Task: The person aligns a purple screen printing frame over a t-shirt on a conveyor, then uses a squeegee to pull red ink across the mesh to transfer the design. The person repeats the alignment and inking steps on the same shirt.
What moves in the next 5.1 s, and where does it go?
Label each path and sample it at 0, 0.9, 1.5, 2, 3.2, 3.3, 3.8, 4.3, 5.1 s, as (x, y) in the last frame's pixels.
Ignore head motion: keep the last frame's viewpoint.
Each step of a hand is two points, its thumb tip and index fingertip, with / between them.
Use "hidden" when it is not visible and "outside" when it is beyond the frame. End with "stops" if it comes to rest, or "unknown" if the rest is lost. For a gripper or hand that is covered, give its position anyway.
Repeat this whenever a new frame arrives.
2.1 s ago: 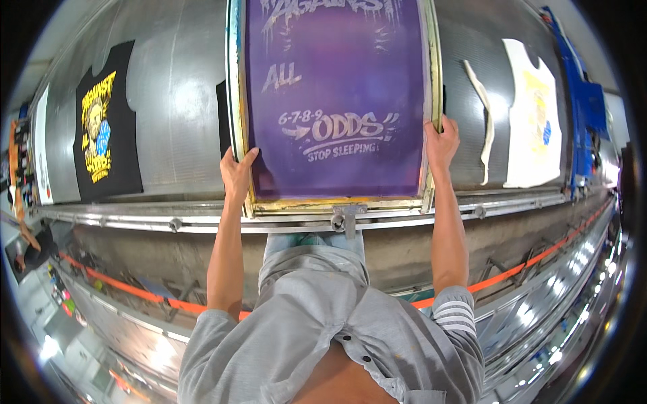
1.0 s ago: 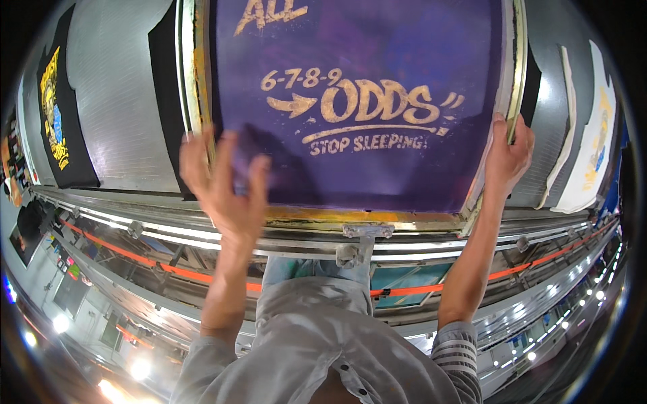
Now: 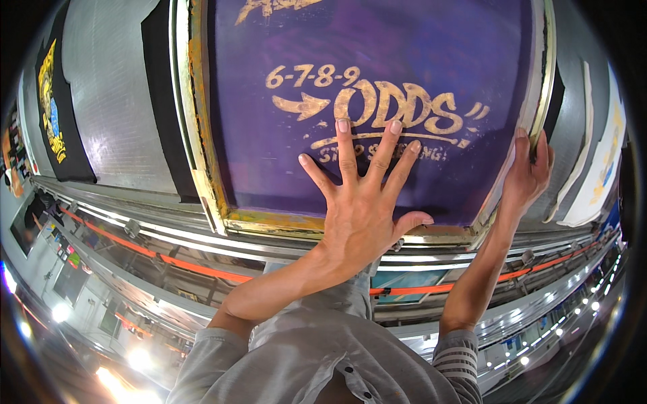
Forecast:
purple screen printing frame: (369, 25) (381, 5) (385, 33) outside (487, 383) (489, 388) hidden (540, 18) (457, 106)
left hand: (427, 221)/(409, 148) outside outside outside unknown
right hand: (521, 133)/(536, 129) (514, 152)/(529, 137) (510, 166)/(523, 151) (500, 140)/(520, 128) (417, 338)/(423, 341) (422, 341)/(429, 343) outside/(481, 402) (591, 190)/(595, 186) (571, 167)/(573, 161)

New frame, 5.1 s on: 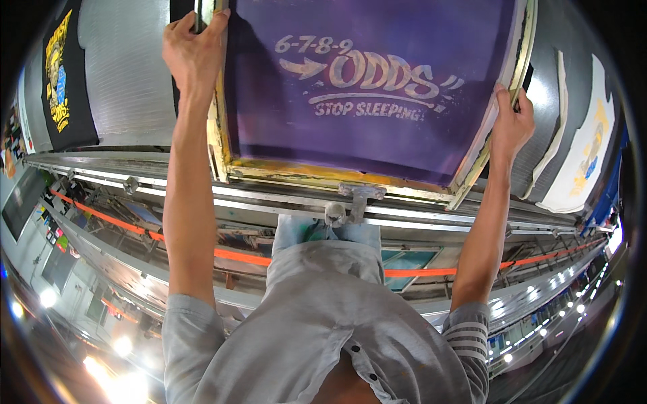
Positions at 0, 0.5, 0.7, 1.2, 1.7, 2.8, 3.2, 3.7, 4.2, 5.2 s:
purple screen printing frame: (369, 35) (376, 51) (379, 50) (360, 51) (361, 53) (369, 57) (369, 47) (368, 44) outside (374, 6)
left hand: (228, 13)/(198, 21) (225, 17)/(200, 11) (223, 18)/(196, 11) (385, 158)/(364, 100) (403, 168)/(377, 101) (410, 180)/(397, 111) (410, 180)/(396, 112) unknown
right hand: (500, 87)/(505, 85) (502, 88)/(504, 90) (502, 87)/(504, 91) (504, 86)/(509, 88) (503, 86)/(514, 87) (505, 90)/(518, 88) (502, 89)/(514, 86) (499, 90)/(512, 88) (497, 94)/(513, 90) (498, 118)/(505, 110)

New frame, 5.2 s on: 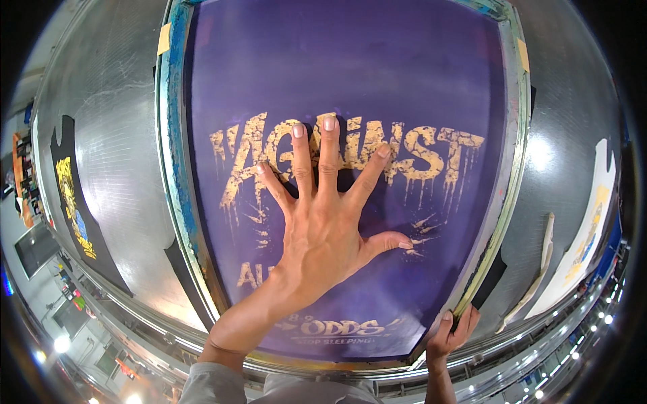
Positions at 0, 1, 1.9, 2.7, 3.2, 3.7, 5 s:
purple screen printing frame: (349, 197) (378, 189) (392, 201) (408, 196) (396, 192) (381, 200) (368, 212)
left hand: (408, 243)/(380, 153) (311, 230)/(278, 136) (260, 277)/(233, 227) (269, 274)/(236, 214) (208, 287)/(216, 271) (298, 358)/(272, 317) (304, 348)/(260, 306)
right hand: (450, 316)/(464, 298) (462, 311)/(472, 299) (466, 310)/(477, 296) (465, 310)/(478, 298) (470, 301)/(484, 289) (472, 291)/(488, 278) (472, 292)/(484, 280)

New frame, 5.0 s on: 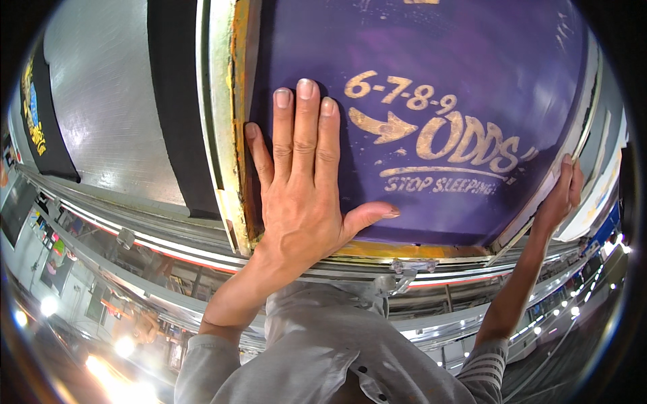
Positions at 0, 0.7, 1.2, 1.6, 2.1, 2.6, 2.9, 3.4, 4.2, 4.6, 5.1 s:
purple screen printing frame: (445, 45) (469, 4) hidden hidden hidden hidden hidden hidden hidden hidden (405, 11)
orange-handled screwdriver: hidden hidden (12, 159) (12, 159) (12, 159) (12, 159) (12, 159) hidden (61, 269) (178, 304) (250, 278)
left hand: (393, 212)/(327, 101) (384, 199)/(341, 108) (206, 269)/(177, 228) (106, 257)/(97, 244) (156, 212)/(167, 211) (63, 183)/(69, 181) (26, 169)/(34, 172) (26, 169)/(33, 174) unknown
right hand: (568, 157)/(569, 154) (560, 158)/(570, 151) (520, 142)/(543, 162) (95, 139)/(90, 118) (33, 159)/(34, 153) (26, 177)/(27, 171) (16, 159)/(17, 149) unknown

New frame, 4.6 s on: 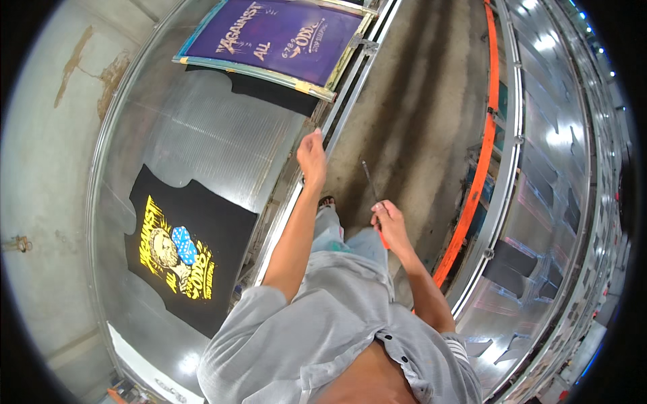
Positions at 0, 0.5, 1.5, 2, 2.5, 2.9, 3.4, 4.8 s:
purple screen printing frame: (273, 35) (279, 60) (292, 84) (292, 87) (299, 89) (300, 91) (286, 35) (294, 59)
orange-handled screwdriver: (378, 205) (367, 131) (368, 124) (368, 120) (364, 123) (369, 126) (399, 73) outside
left hand: (314, 134)/(317, 138) (307, 98)/(315, 121) (305, 99)/(314, 123) (305, 104)/(314, 123) (308, 101)/(317, 120) (308, 104)/(317, 123) (319, 106)/(318, 120) (261, 83)/(244, 84)
right hand: (377, 206)/(372, 214) (366, 135)/(370, 149) (365, 128)/(367, 136) (366, 127)/(366, 128) (363, 128)/(363, 133) (362, 130)/(364, 137) (392, 84)/(401, 89) (312, 4)/outside

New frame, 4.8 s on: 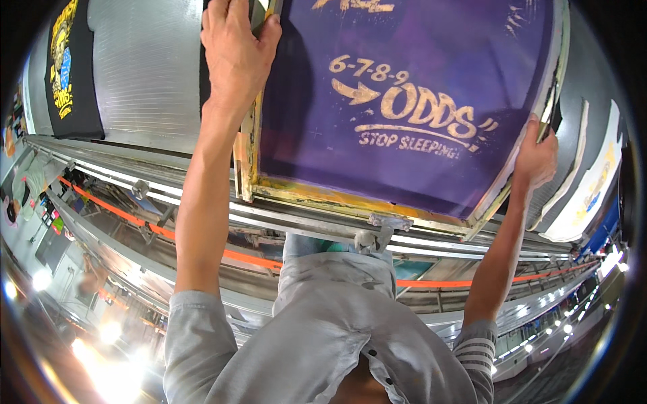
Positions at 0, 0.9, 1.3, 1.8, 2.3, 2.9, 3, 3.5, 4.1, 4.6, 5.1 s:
purple screen printing frame: (420, 45) (415, 49) (425, 26) (444, 30) (446, 42) (445, 36) (445, 39) (451, 59) (407, 30) (433, 40) (442, 50)
orange-handled screwdriver: (546, 121) (553, 136) (549, 137) (548, 145) (548, 152) (543, 154) (542, 154) (541, 164) (537, 149) (535, 139) (539, 139)
left hand: (274, 17)/outside (381, 180)/(365, 112) (380, 183)/(361, 114) (397, 110)/(373, 18) (388, 112)/(371, 28) (387, 23)/outside outside outside outside (455, 199)/(457, 136) (470, 200)/(466, 141)
right hand: (535, 117)/(543, 126) (540, 121)/(545, 133) (536, 125)/(543, 137) (536, 130)/(543, 144) (537, 133)/(546, 146) (534, 140)/(539, 152) (533, 142)/(541, 152) (531, 156)/(541, 162) (530, 139)/(542, 141) (529, 126)/(543, 123) (533, 128)/(546, 123)

